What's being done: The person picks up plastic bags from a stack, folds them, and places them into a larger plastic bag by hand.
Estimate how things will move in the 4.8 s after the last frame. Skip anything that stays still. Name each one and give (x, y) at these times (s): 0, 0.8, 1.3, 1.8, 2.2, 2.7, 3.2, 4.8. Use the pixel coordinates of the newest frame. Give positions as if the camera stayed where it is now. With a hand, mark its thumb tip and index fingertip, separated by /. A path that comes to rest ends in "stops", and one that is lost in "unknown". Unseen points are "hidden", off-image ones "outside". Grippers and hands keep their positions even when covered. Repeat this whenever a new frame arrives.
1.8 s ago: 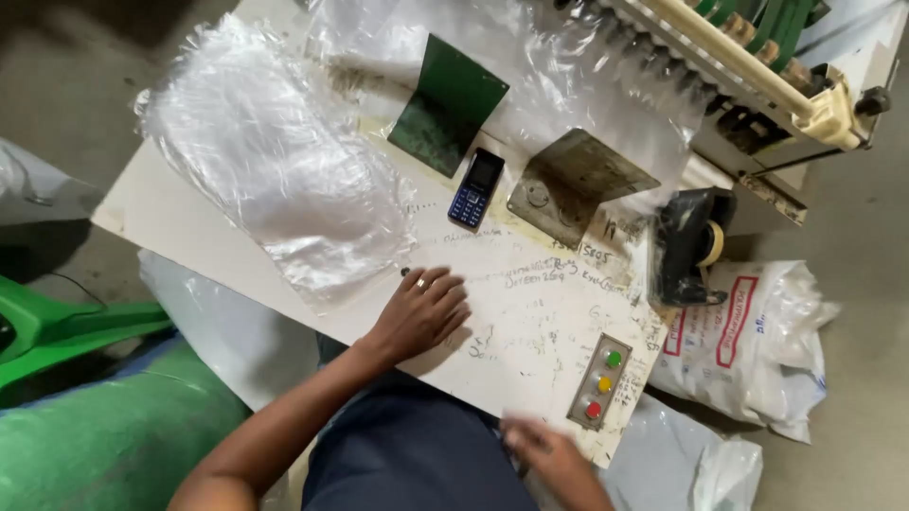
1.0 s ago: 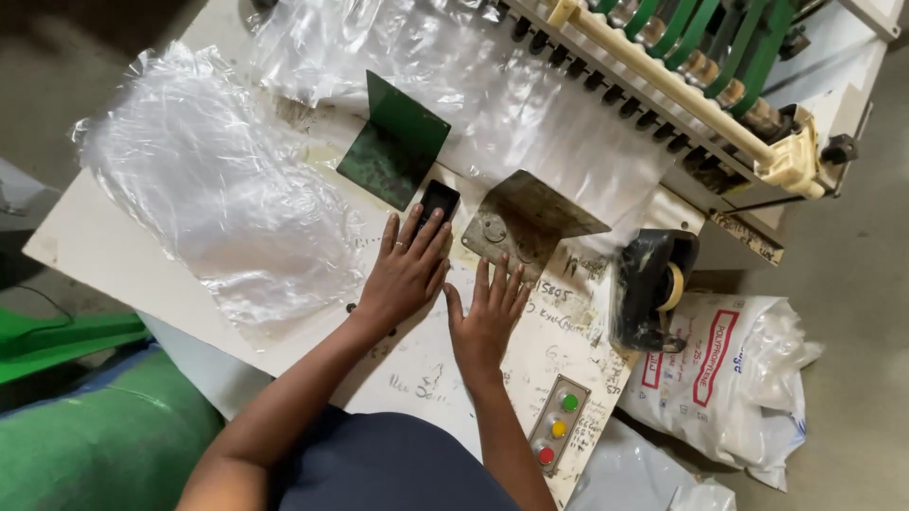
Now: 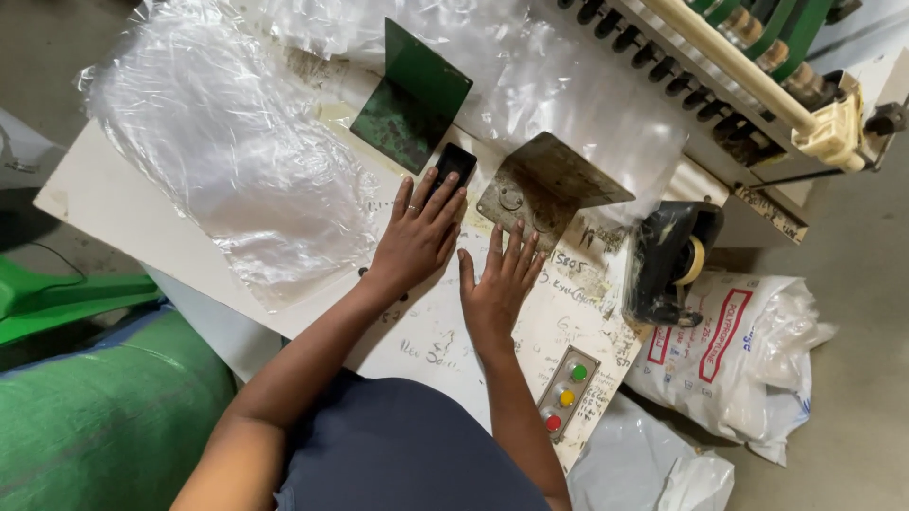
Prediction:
stack of clear plastic bags: (582, 106) (582, 106) (582, 106) (582, 106) (582, 106) (582, 106) (582, 106) (762, 205)
left hand: (462, 227)/(468, 191) (461, 227)/(467, 191) (460, 228)/(467, 191) (459, 227)/(467, 192) (458, 228)/(466, 192) (459, 227)/(466, 192) outside unknown
right hand: (458, 251)/(499, 227) (457, 253)/(497, 229) (458, 253)/(497, 229) (459, 254)/(497, 230) (459, 254)/(497, 229) (459, 253)/(496, 229) (518, 93)/(533, 45) (756, 243)/(753, 238)

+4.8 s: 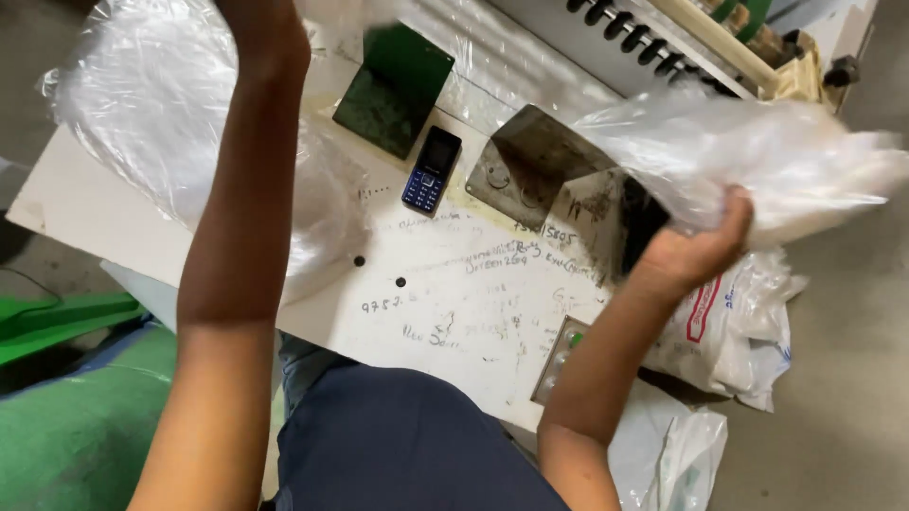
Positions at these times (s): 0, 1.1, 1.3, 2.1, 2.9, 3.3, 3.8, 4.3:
stack of clear plastic bags: (739, 156) (432, 371) (439, 376) (508, 290) (483, 324) (488, 314) (464, 312) (442, 379)
single clear plastic bag: hidden hidden hidden hidden (263, 218) (296, 233) (347, 256) (410, 278)
right hand: (738, 188)/(734, 185) (480, 384)/(498, 337) (452, 396)/(430, 387) (499, 363)/(495, 336) (474, 348)/(503, 313) (477, 338)/(510, 308) (452, 326)/(468, 301) (429, 365)/(419, 334)

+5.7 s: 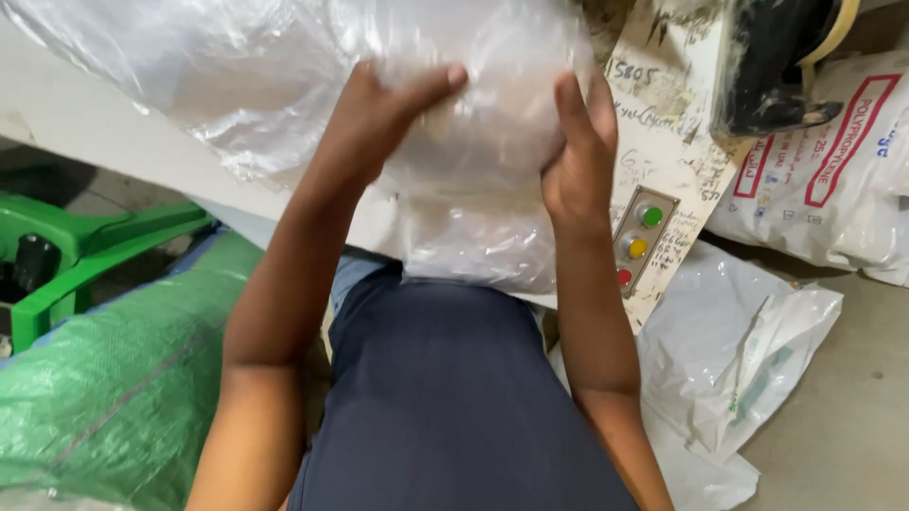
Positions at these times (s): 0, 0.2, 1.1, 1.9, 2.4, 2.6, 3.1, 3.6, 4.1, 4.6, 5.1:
stack of clear plastic bags: (476, 244) (476, 244) (476, 244) (476, 244) (476, 244) (476, 244) (462, 130) (459, 145) (478, 136) (437, 228) (500, 182)
stack of clear plastic bags: (469, 92) (479, 126) (475, 249) (514, 138) (561, 113) (484, 176) (485, 176) (468, 146) (485, 139) (456, 214) (518, 175)
single clear plastic bag: (476, 244) (476, 244) (476, 244) (436, 182) (421, 159) (477, 142) (463, 136) (474, 154) (489, 149) (459, 234) (519, 182)
left hand: (465, 85)/(422, 98) (464, 230)/(452, 183) (433, 279)/(414, 228) (468, 213)/(453, 164) (449, 226)/(440, 217) (471, 208)/(471, 168) (467, 220)/(449, 141) (494, 176)/(473, 108) (519, 181)/(470, 96) (433, 230)/(436, 200) (253, 75)/(258, 106)
right hand: (566, 85)/(584, 56) (602, 213)/(576, 122) (537, 286)/(496, 225) (522, 206)/(540, 185) (556, 189)/(586, 164) (496, 229)/(509, 184) (488, 230)/(506, 169) (480, 168)/(514, 117) (496, 143)/(580, 114) (496, 235)/(522, 173) (514, 216)/(539, 166)

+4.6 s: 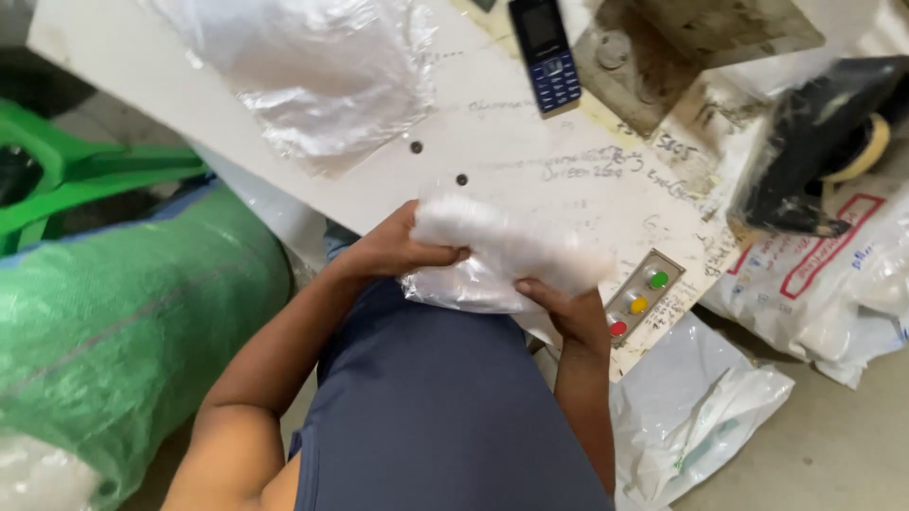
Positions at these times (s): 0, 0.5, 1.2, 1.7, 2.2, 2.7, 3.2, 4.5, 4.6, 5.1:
stack of clear plastic bags: (497, 270) (566, 234) (547, 235) (499, 238) (547, 204) (544, 174) (579, 195) (557, 226) (547, 252) (541, 263)
stack of clear plastic bags: (504, 253) (573, 229) (557, 230) (507, 224) (545, 203) (542, 173) (575, 194) (552, 224) (542, 250) (536, 261)
single clear plastic bag: (497, 270) (566, 235) (548, 237) (501, 240) hidden hidden hidden hidden hidden hidden
single clear plastic bag: hidden (290, 30) (284, 34) (368, 104) (530, 156) (537, 165) (575, 194) (546, 238) (536, 264) (533, 268)
left hand: (470, 258)/(478, 229) (336, 69)/(327, 97) (341, 91)/(331, 97) (465, 168)/(456, 166) (573, 260)/(579, 246) (618, 302)/(620, 291) (546, 232)/(577, 190) (562, 193)/(556, 192) (562, 216)/(557, 208) (556, 221)/(551, 195)
right hand: (523, 274)/(559, 220) (547, 261)/(580, 220) (566, 261)/(587, 248) (539, 260)/(556, 245) (551, 267)/(578, 251) (582, 242)/(569, 236) (505, 242)/(523, 196) (527, 239)/(565, 215) (548, 238)/(586, 207) (573, 236)/(587, 223)

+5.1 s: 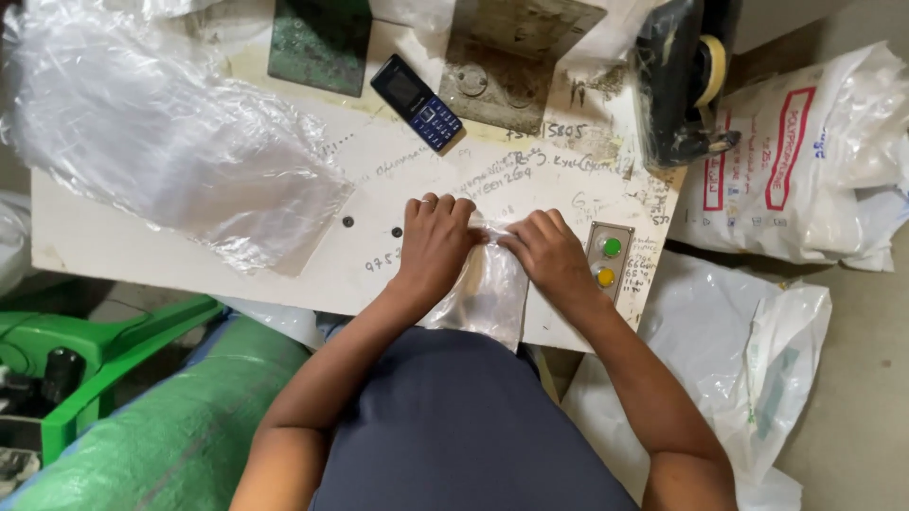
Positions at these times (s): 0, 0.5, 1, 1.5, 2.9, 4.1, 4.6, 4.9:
stack of clear plastic bags: (480, 277) (495, 255) (468, 233) (466, 233) (486, 284) (541, 223) stops
stack of clear plastic bags: (480, 277) (495, 255) (468, 233) (466, 233) (486, 284) (541, 223) stops
single clear plastic bag: (480, 284) (495, 255) (468, 233) (466, 233) (486, 284) (541, 223) stops
stack of clear plastic bags: hidden hidden hidden hidden (617, 2) (617, 2) outside outside
left hand: (484, 235)/(469, 216) (483, 268)/(465, 263) (486, 272)/(476, 288) (500, 280)/(486, 293) (471, 253)/(468, 225) (192, 33)/(238, 51) outside outside
right hand: (498, 242)/(508, 227) (689, 125)/(694, 134) (713, 167)/(716, 197) (713, 177)/(706, 212) (480, 244)/(490, 278) (625, 120)/(639, 105) outside outside

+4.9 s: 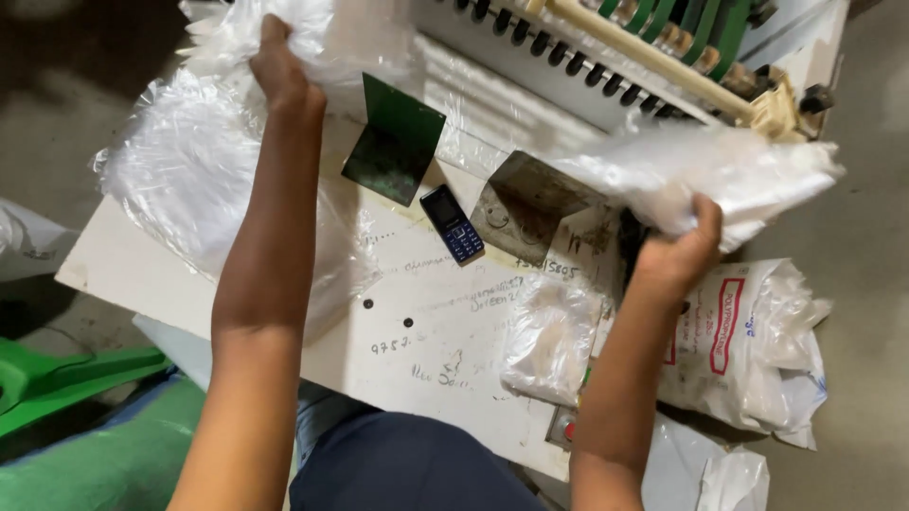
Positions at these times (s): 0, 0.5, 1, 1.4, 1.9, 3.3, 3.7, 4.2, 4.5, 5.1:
stack of clear plastic bags: (703, 173) (763, 260) (450, 465) (444, 445) (458, 437) (489, 357) (474, 347) (474, 340) (444, 399) (477, 369)
stack of clear plastic bags: (305, 35) (450, 276) (436, 253) stops
single clear plastic bag: hidden hidden hidden hidden hidden (265, 253) (267, 252) (310, 271) (378, 297) (415, 321)
left hand: (294, 28)/(279, 46) (424, 252)/(417, 260) (418, 407)/(371, 324) (420, 453)/(372, 493) (425, 409)/(409, 370) (305, 280)/(306, 287) (304, 279)/(300, 292) (386, 304)/(394, 315) (425, 340)/(427, 335) (487, 403)/(474, 398)
right hand: (692, 195)/(719, 195) (820, 289)/(865, 253) outside (484, 433)/(470, 403) (483, 455)/(482, 426) (471, 374)/(497, 348) (459, 378)/(481, 346) (455, 351)/(478, 329) (437, 389)/(429, 351) (464, 420)/(470, 379)

